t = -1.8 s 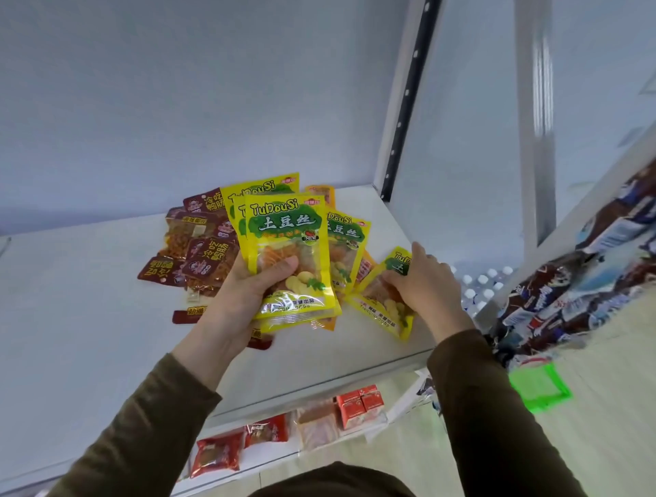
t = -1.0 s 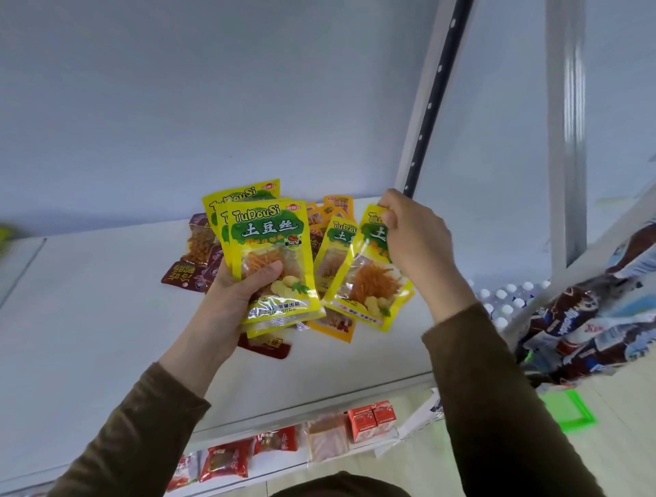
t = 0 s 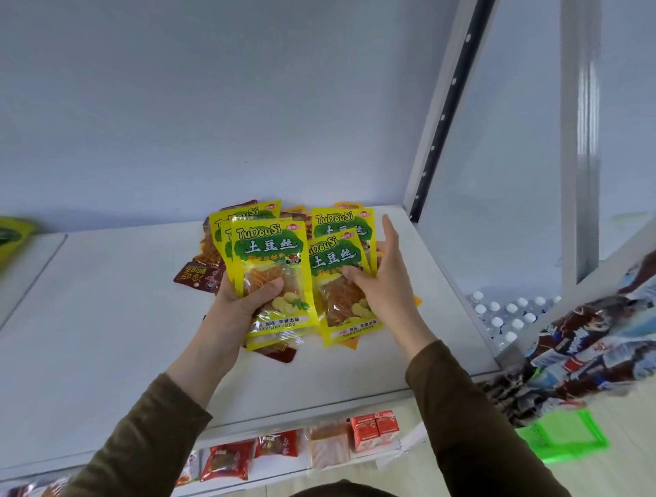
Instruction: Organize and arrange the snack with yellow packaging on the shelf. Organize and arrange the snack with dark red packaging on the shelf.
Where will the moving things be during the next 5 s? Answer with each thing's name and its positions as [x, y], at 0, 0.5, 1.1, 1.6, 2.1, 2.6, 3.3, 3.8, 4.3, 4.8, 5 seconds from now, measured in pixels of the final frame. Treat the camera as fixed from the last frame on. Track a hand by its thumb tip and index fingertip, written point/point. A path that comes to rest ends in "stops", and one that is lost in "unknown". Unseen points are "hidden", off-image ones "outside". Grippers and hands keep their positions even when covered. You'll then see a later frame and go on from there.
stack of yellow snack packets: [266, 277] [253, 271] [257, 274] [181, 263] [33, 254] [27, 264] [27, 291] outside outside stops
yellow snack packet: [343, 287] [369, 239] [277, 265] [195, 262] [43, 259] [30, 273] [35, 329] outside outside stops
yellow snack packet: [344, 246] [361, 218] [272, 244] [147, 240] hidden hidden hidden hidden hidden hidden hidden
left hand: [284, 285]/[271, 261] [265, 272]/[256, 254] [278, 274]/[251, 254] [184, 284]/[188, 257] outside outside [5, 294]/outside outside [138, 301]/[129, 254] [271, 305]/[257, 262] [276, 300]/[260, 261]
right hand: [341, 267]/[382, 216] [367, 228]/[386, 196] [280, 246]/[295, 209] [179, 255]/[183, 252] [7, 262]/[49, 250] outside/[25, 244] outside/[22, 251] [19, 275]/[43, 247] [147, 284]/[156, 257] [281, 301]/[283, 275] [305, 293]/[309, 265]

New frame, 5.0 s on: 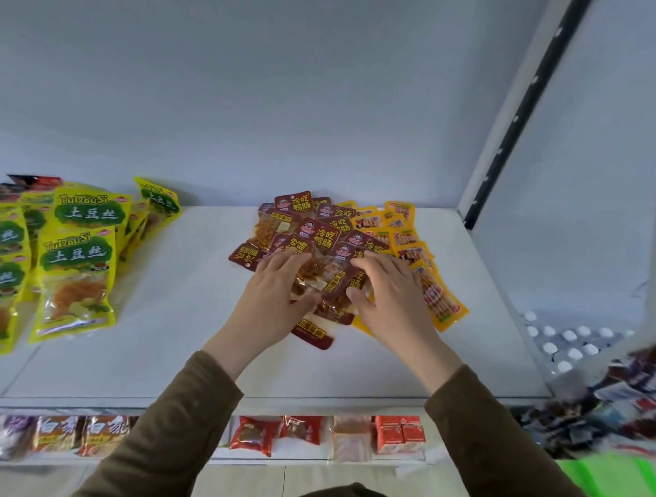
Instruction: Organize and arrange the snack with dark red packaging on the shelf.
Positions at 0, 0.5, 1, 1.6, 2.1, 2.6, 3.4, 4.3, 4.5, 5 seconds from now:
bunch of dark red snack packets: [313, 264] [303, 262] [292, 258] [295, 251] [296, 234] [276, 233] [290, 220] [284, 296] stops
dark red snack packet: hidden hidden hidden hidden [344, 302] [344, 302] [344, 302] [344, 302] [345, 298] [345, 288]
left hand: [320, 289]/[308, 249] [311, 252]/[261, 214] [294, 242]/[286, 234] [295, 236]/[295, 227] [300, 245]/[285, 211] [265, 232]/[259, 222] [283, 231]/[261, 214] [294, 288]/[269, 266] stops
right hand: [349, 286]/[355, 259] [308, 285]/[349, 233] [300, 264]/[332, 219] [313, 238]/[353, 192] [319, 200]/[333, 178] [373, 152]/[386, 139] [317, 208]/[323, 193] [329, 328]/[368, 244] [328, 321]/[364, 237] [334, 303]/[361, 232]

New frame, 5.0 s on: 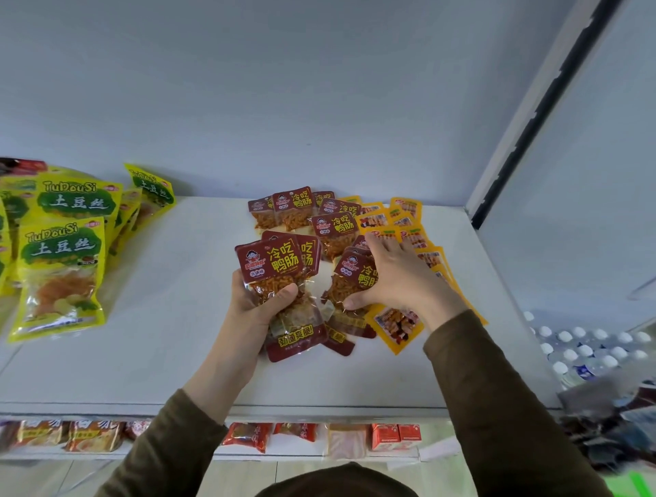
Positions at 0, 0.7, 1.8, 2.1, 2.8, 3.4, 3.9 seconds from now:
bunch of dark red snack packets: [284, 295] [254, 286] [287, 276] [285, 271] [192, 239] [167, 234] [160, 234]
dark red snack packet: [351, 289] [380, 225] [297, 256] [287, 260] [189, 241] [164, 242] [157, 241]
bunch of dark red snack packets: [310, 215] [310, 215] [310, 215] [310, 215] [310, 215] [310, 215] [194, 198]
left hand: [296, 286]/[267, 264] [271, 276]/[244, 261] [259, 228]/[295, 252] [299, 271]/[276, 241] [180, 236]/[178, 223] [177, 223]/[146, 193] [246, 218]/[228, 178]
right hand: [339, 305]/[367, 230] [398, 213]/[401, 173] [307, 241]/[289, 201] [287, 232]/[306, 178] [189, 227]/[227, 202] [174, 209]/[194, 196] [269, 215]/[278, 194]

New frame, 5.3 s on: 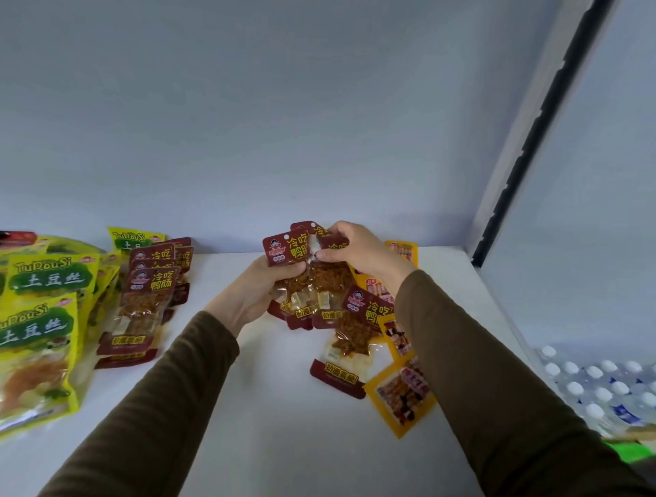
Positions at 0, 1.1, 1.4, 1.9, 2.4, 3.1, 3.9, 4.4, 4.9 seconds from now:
bunch of dark red snack packets: [310, 277] [277, 258] [288, 290] [265, 318] [266, 325] [266, 331] [245, 303] [214, 289] [205, 302]
dark red snack packet: [354, 340] [354, 340] [354, 340] [354, 340] [348, 346] [315, 319] [259, 314] [215, 300] [201, 313]
left hand: [308, 266]/[309, 257] [278, 245]/[283, 240] [293, 276]/[298, 272] [274, 313]/[263, 291] [276, 318]/[266, 298] [268, 318]/[266, 303] [255, 301]/[242, 283] [227, 279]/[204, 256] [226, 289]/[199, 248]
right hand: [313, 253]/[321, 240] [287, 225]/[295, 216] [299, 266]/[301, 246] [348, 333]/[366, 286] [342, 358]/[337, 289] [304, 281]/[309, 291] [262, 278]/[279, 269] [227, 275]/[231, 267] [237, 279]/[242, 257]

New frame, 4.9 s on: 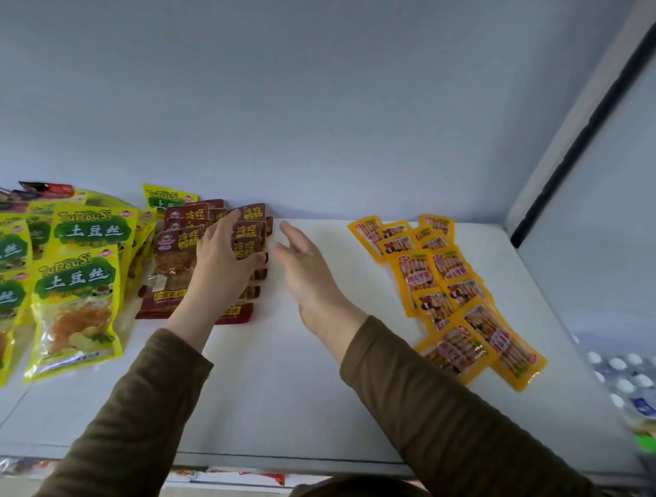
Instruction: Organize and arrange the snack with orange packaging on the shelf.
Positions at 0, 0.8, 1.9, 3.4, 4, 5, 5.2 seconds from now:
bunch of orange snack packets: [430, 279] [426, 277] [394, 267] [335, 254] [332, 257] [322, 256] [320, 258]
bunch of orange snack packets: [441, 251] [441, 251] [440, 241] [447, 264] stops
left hand: [261, 251]/[235, 209] [416, 243]/[365, 210] [397, 272]/[386, 240] [349, 267]/[329, 216] [343, 278]/[322, 222] [332, 273]/[313, 231] [330, 271]/[311, 230]
right hand: [277, 241]/[280, 219] [427, 352]/[483, 294] [393, 276]/[425, 247] [347, 245]/[348, 220] [357, 199]/[344, 199] [370, 208]/[356, 200] [369, 208]/[353, 203]

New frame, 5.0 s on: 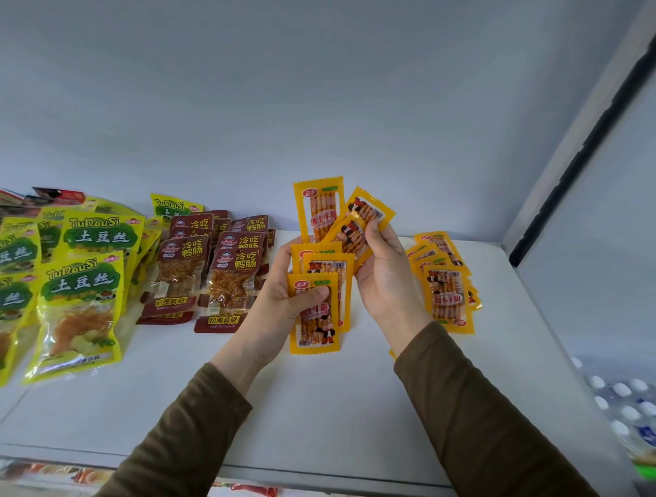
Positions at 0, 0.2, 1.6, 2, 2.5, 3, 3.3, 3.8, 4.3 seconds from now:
bunch of orange snack packets: [321, 268] [318, 271] [331, 302] [323, 303] [309, 285] [297, 262] [297, 272] [297, 262] [297, 262]
orange snack packet: [395, 351] [395, 351] [428, 362] [405, 319] [372, 285] [384, 292] stops
bunch of orange snack packets: [445, 282] [445, 282] [445, 282] [445, 282] [445, 282] [445, 282] [445, 282] [445, 282] [440, 267]
left hand: [330, 286]/[313, 244] [328, 283]/[311, 243] [334, 282]/[328, 270] [325, 283]/[317, 267] [324, 275]/[306, 252] [310, 259]/[273, 218] [304, 269]/[272, 222] [357, 267]/[344, 231] [420, 271]/[412, 242]
right hand: [369, 223]/[356, 216] [368, 224]/[353, 218] [413, 384]/[438, 329] [397, 328]/[413, 320] [362, 264]/[378, 234] [306, 247]/[311, 227] [317, 247]/[326, 232] [400, 254]/[410, 228] [421, 266]/[470, 231]

